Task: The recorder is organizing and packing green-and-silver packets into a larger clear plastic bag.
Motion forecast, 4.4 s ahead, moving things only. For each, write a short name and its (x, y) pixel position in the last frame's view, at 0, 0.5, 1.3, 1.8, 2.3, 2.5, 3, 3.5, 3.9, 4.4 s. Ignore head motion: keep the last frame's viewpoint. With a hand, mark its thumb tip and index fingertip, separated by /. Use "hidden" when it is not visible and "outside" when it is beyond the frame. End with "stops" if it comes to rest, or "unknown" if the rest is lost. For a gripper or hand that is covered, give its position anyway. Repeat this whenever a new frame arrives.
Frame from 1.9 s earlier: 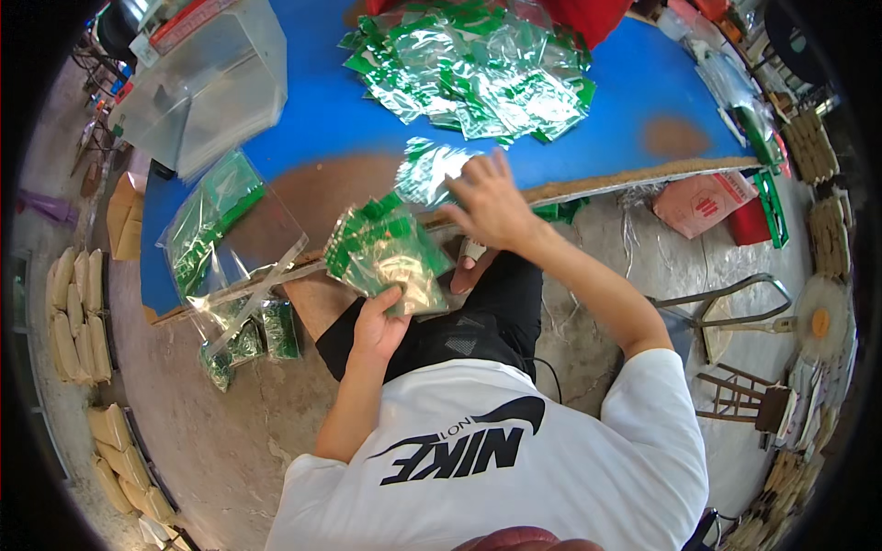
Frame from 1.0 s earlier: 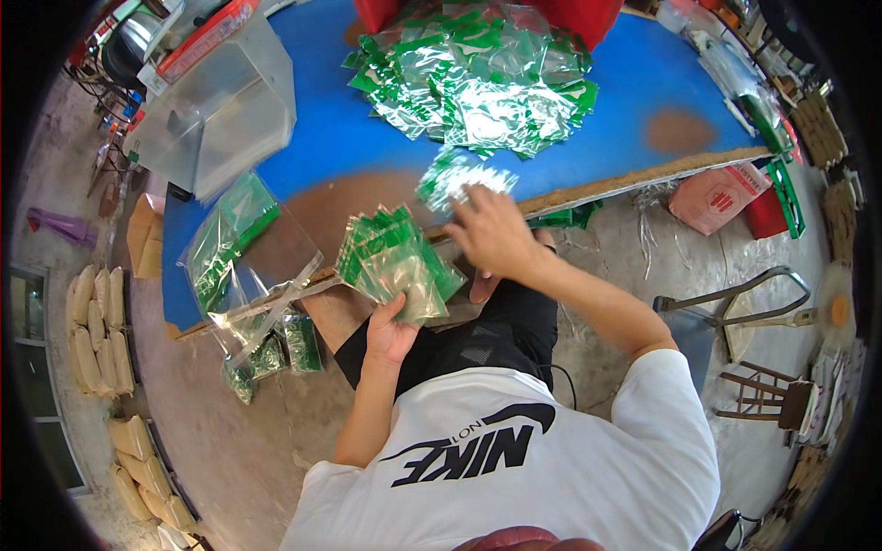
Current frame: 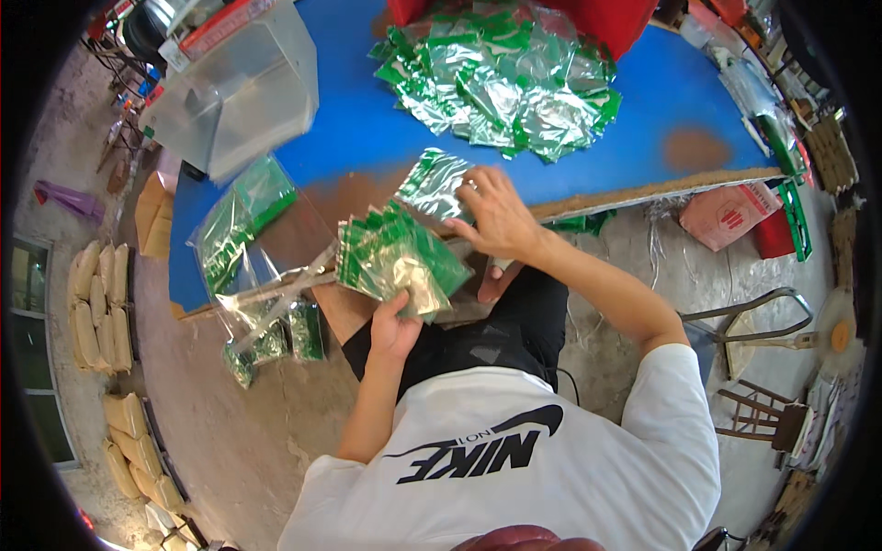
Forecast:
stack of green-and-silver packets: (398, 259) (399, 261) (381, 274) (384, 261) (413, 271) (411, 274) (399, 274) (388, 274) (398, 269) (394, 275)
green-and-silver packet: hidden (484, 118) (438, 192) (403, 255) hidden hidden hidden hidden hidden hidden
green-and-silver packet: hidden hidden hidden hidden (542, 123) (460, 179) hidden hidden hidden hidden
green-and-silver packet: hidden hidden hidden hidden hidden hidden (466, 165) (440, 180) hidden hidden
left hand: (403, 293)/(401, 267) (398, 296)/(395, 268) (390, 304)/(382, 275) (401, 288)/(399, 263) (419, 302)/(416, 274) (410, 304)/(412, 278) (396, 301)/(396, 276) (391, 302)/(390, 276) (396, 301)/(397, 276) (389, 304)/(394, 278)
right hand: (451, 217)/(463, 194) (475, 134)/(480, 124) (468, 222)/(447, 203) (413, 306)/(395, 273) (514, 153)/(540, 132) (464, 212)/(486, 177) (462, 210)/(468, 176) (447, 202)/(439, 168) (443, 173)/(448, 147) (439, 195)/(446, 172)

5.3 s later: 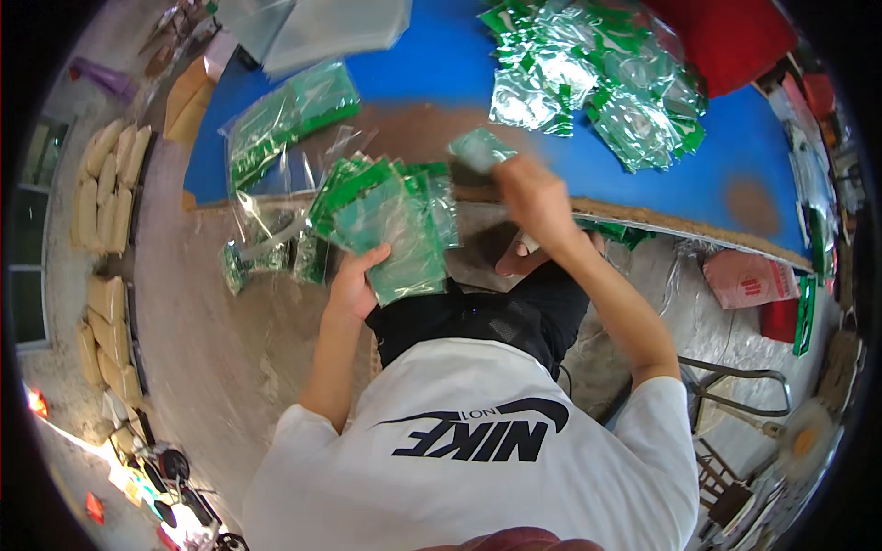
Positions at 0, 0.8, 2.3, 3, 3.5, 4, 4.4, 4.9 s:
stack of green-and-silver packets: (383, 223) (399, 213) (421, 214) (427, 205) (435, 212) (435, 211) (431, 202) (429, 148)
green-and-silver packet: hidden hidden hidden (552, 92) (518, 133) (502, 147) (495, 171) hidden
left hand: (387, 249)/(390, 222) (409, 249)/(399, 212) (418, 238)/(430, 214) (428, 238)/(433, 215) (436, 238)/(444, 215) (432, 241)/(443, 216) (426, 242)/(429, 214) (423, 189)/(418, 150)
right hand: (510, 183)/(503, 170) (486, 148)/(496, 126) (480, 188)/(483, 171) (500, 127)/(528, 111) (525, 147)/(543, 129) (518, 171)/(523, 156) (519, 205)/(518, 162) (503, 153)/(504, 132)

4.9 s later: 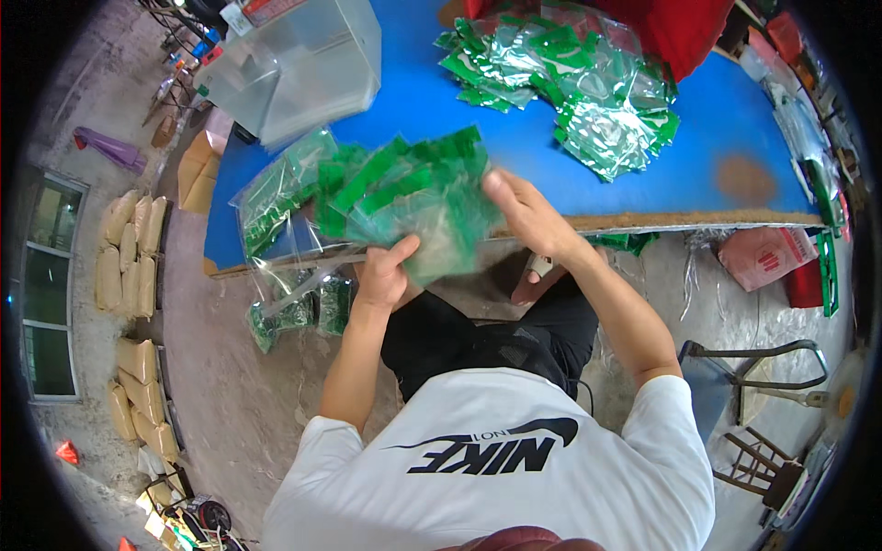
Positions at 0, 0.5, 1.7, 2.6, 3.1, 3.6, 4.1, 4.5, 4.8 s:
stack of green-and-silver packets: (409, 201) (442, 174) (434, 157) (445, 176) (416, 235) (439, 274) (456, 179) (402, 218) (379, 192)
large clear plastic bag of packets: (296, 211) (296, 211) (296, 211) (296, 211) (296, 211) (296, 211) (303, 216) (305, 206) (323, 204)
left hand: (412, 238)/(404, 203) (449, 207)/(421, 145) (450, 201)/(402, 135) (467, 216)/(439, 159) (421, 270)/(426, 217) (436, 273)/(396, 211) (289, 264)/(286, 235) (323, 220)/(319, 211) (370, 186)/(367, 180)
right hand: (470, 195)/(474, 173) (460, 209)/(478, 142) (450, 207)/(460, 141) (463, 227)/(465, 160) (459, 227)/(412, 265) (461, 291)/(477, 208) (475, 207)/(514, 144) (422, 215)/(436, 174) (379, 184)/(386, 171)

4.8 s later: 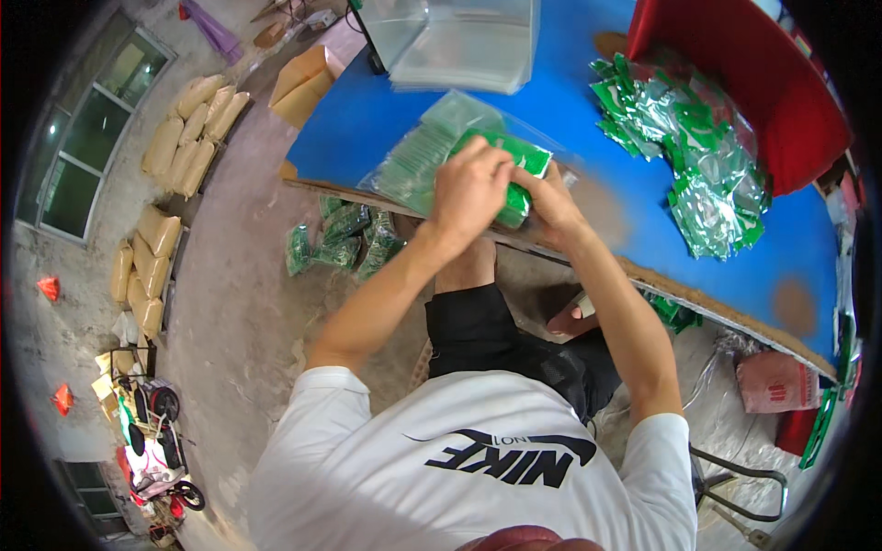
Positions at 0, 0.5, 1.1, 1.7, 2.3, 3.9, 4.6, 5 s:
stack of green-and-silver packets: (513, 172) (479, 173) (515, 175) (519, 184) (459, 129) stops
large clear plastic bag of packets: (452, 158) (489, 184) (532, 193) (540, 207) (453, 152) stops
stack of green-and-silver packets: hidden hidden hidden hidden hidden (517, 232) (560, 246) (553, 242)
green-and-silver packet: hidden hidden hidden hidden hidden hidden (646, 219) (623, 226)
green-and-silver packet: hidden hidden hidden hidden hidden (671, 183) (671, 183) (648, 198)
left hand: (507, 163)/(506, 156) (423, 128)/(408, 115) (465, 132)/(464, 117) (500, 180)/(508, 131) (436, 153)/(456, 132) (521, 257)/(520, 248) (560, 272)/(562, 260) (553, 270)/(553, 255)
right hand: (510, 165)/(515, 157) (485, 144)/(514, 150) (519, 168)/(546, 166) (536, 255)/(544, 225) (637, 207)/(677, 205) (575, 279)/(587, 234) (630, 263)/(650, 236) (636, 254)/(645, 233)

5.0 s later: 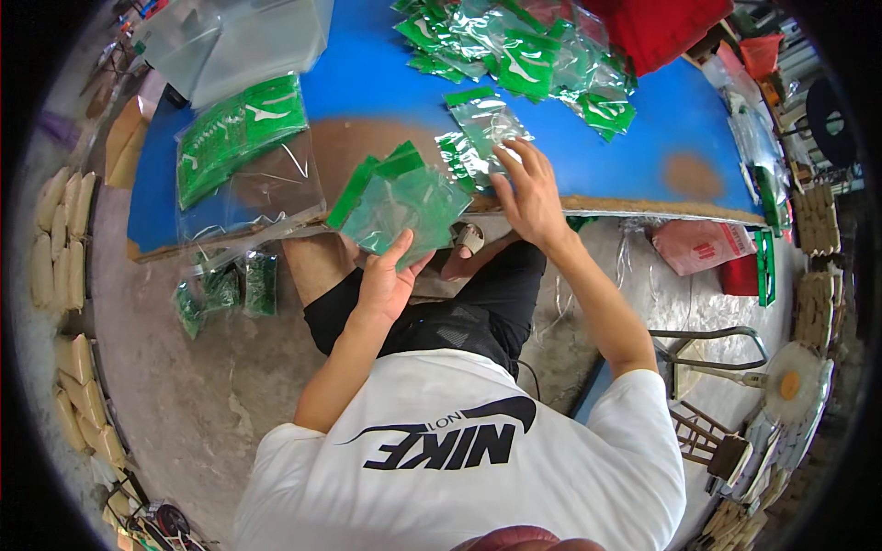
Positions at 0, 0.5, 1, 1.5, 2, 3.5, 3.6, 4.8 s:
stack of green-and-silver packets: (398, 205) (394, 210) (398, 203) (364, 221) (365, 219) (367, 213) (380, 214) (363, 211)
green-and-silver packet: (469, 160) (433, 181) hidden hidden hidden hidden hidden hidden
green-and-silver packet: (526, 63) (526, 63) (539, 57) (437, 159) hidden hidden hidden hidden
left hand: (408, 234)/(405, 217) (407, 238)/(407, 220) (406, 237)/(399, 212) (379, 256)/(387, 222) (371, 267)/(355, 228) (368, 251)/(364, 228) (379, 252)/(376, 228) (362, 254)/(363, 231)
right hand: (494, 184)/(496, 159) (462, 202)/(453, 184) (494, 100)/(510, 78) (448, 197)/(438, 189) (478, 65)/(507, 35) (474, 191)/(489, 159) (484, 193)/(507, 160) (451, 153)/(466, 134)

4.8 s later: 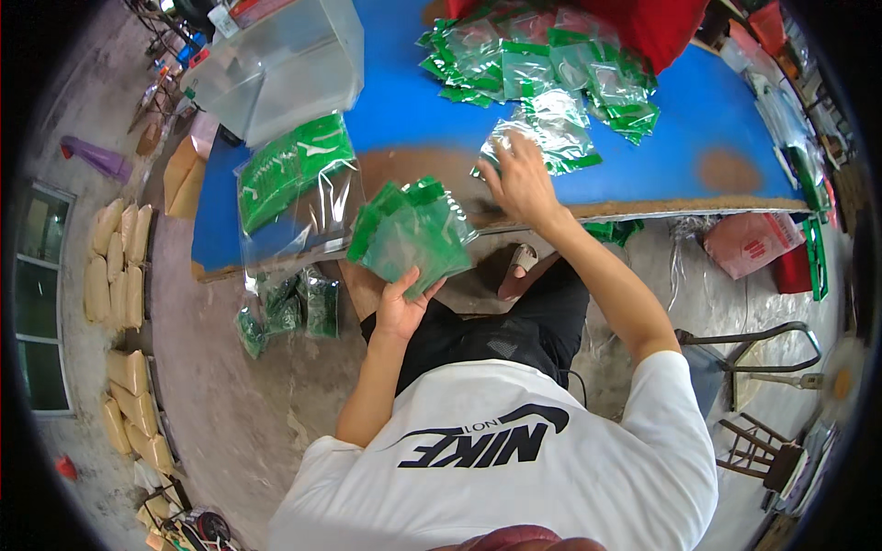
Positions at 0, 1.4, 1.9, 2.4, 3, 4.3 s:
stack of green-and-silver packets: (412, 234) (391, 251) (426, 245) (458, 236) (447, 239) (429, 235)
green-and-silver packet: (510, 147) (458, 173) hidden hidden hidden hidden
green-and-silver packet: (568, 146) (568, 146) (545, 145) hidden hidden hidden
left hand: (412, 273)/(413, 253) (388, 291)/(385, 262) (424, 277)/(432, 257) (455, 275)/(452, 247) (447, 276)/(448, 244) (418, 276)/(425, 253)
right hand: (484, 174)/(497, 155) (469, 200)/(463, 189) (509, 170)/(527, 160) (532, 139)/(551, 118) (565, 69)/(600, 56) (493, 184)/(497, 166)

